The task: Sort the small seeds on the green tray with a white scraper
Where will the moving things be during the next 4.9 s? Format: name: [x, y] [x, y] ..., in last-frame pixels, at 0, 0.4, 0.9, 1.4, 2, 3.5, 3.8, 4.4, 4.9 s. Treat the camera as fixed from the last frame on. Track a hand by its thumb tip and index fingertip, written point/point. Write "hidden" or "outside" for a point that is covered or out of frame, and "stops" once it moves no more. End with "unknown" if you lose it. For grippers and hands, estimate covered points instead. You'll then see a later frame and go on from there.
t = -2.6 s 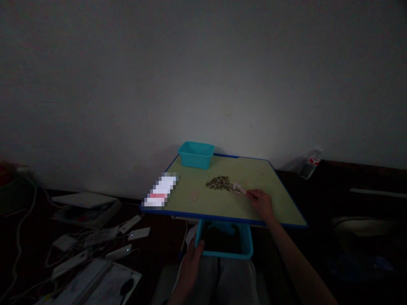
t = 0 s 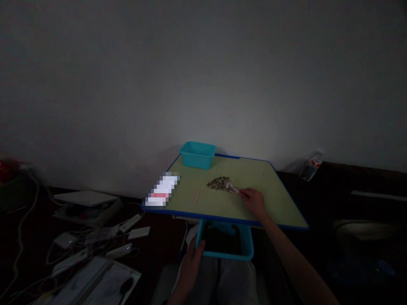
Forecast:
white scraper: [233, 187] [231, 186] [230, 186] [228, 185] [227, 186] [220, 188] [220, 190] [254, 203] [238, 200]
right hand: [241, 193]/[238, 192] [240, 193]/[237, 192] [239, 193]/[235, 192] [236, 192]/[233, 190] [236, 192]/[232, 190] [230, 192]/[227, 191] [229, 194]/[226, 192] [263, 203]/[259, 201] [246, 202]/[242, 196]

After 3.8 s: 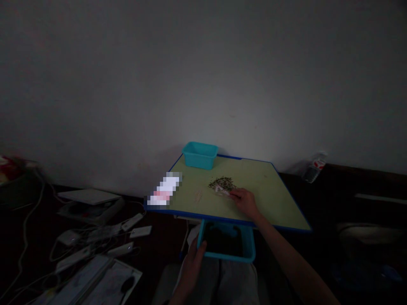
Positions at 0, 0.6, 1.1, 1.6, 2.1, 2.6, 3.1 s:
white scraper: [222, 191] [256, 205] [240, 201] [218, 198] [214, 195] [208, 201] [210, 198]
right hand: [231, 195]/[228, 193] [266, 205]/[261, 202] [248, 204]/[244, 197] [226, 202]/[223, 196] [218, 200]/[218, 193] [211, 207]/[214, 205] [214, 204]/[216, 203]

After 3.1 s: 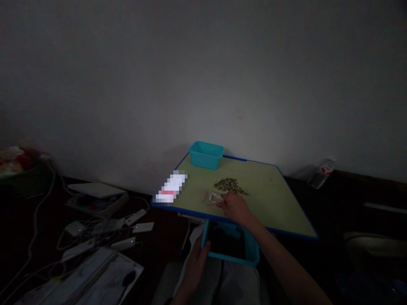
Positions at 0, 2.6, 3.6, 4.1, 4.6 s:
white scraper: [215, 198] [245, 191] [244, 191] [241, 195] [244, 189]
right hand: [219, 204]/[221, 203] [253, 197]/[249, 194] [252, 198]/[248, 195] [250, 200]/[247, 197] [251, 197]/[249, 193]

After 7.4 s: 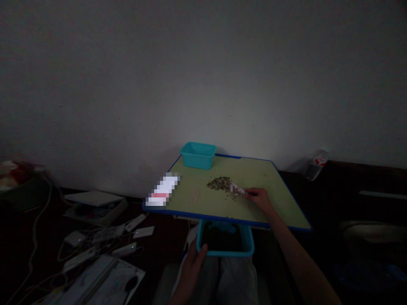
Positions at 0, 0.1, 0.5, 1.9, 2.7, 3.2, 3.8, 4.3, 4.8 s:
white scraper: [238, 190] [238, 191] [240, 186] [244, 188] [245, 190] [244, 189] [244, 188] [250, 187] [249, 189]
right hand: [246, 195]/[243, 192] [246, 195]/[244, 192] [248, 193]/[245, 190] [252, 195]/[250, 192] [253, 195]/[251, 193] [252, 196]/[250, 193] [252, 195]/[250, 193] [257, 194]/[256, 192] [258, 196]/[256, 193]

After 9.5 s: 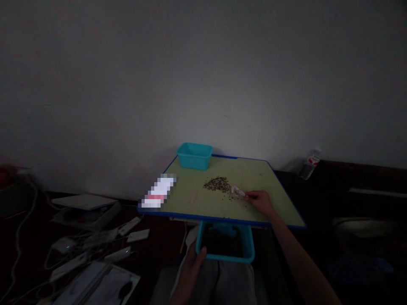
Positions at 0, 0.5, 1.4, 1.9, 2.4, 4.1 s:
white scraper: [238, 192] [233, 189] [231, 191] [234, 190] [255, 200] [235, 194]
right hand: [246, 198]/[243, 195] [241, 195]/[238, 194] [239, 196]/[237, 195] [242, 197]/[240, 195] [265, 210]/[262, 204] [244, 202]/[242, 197]

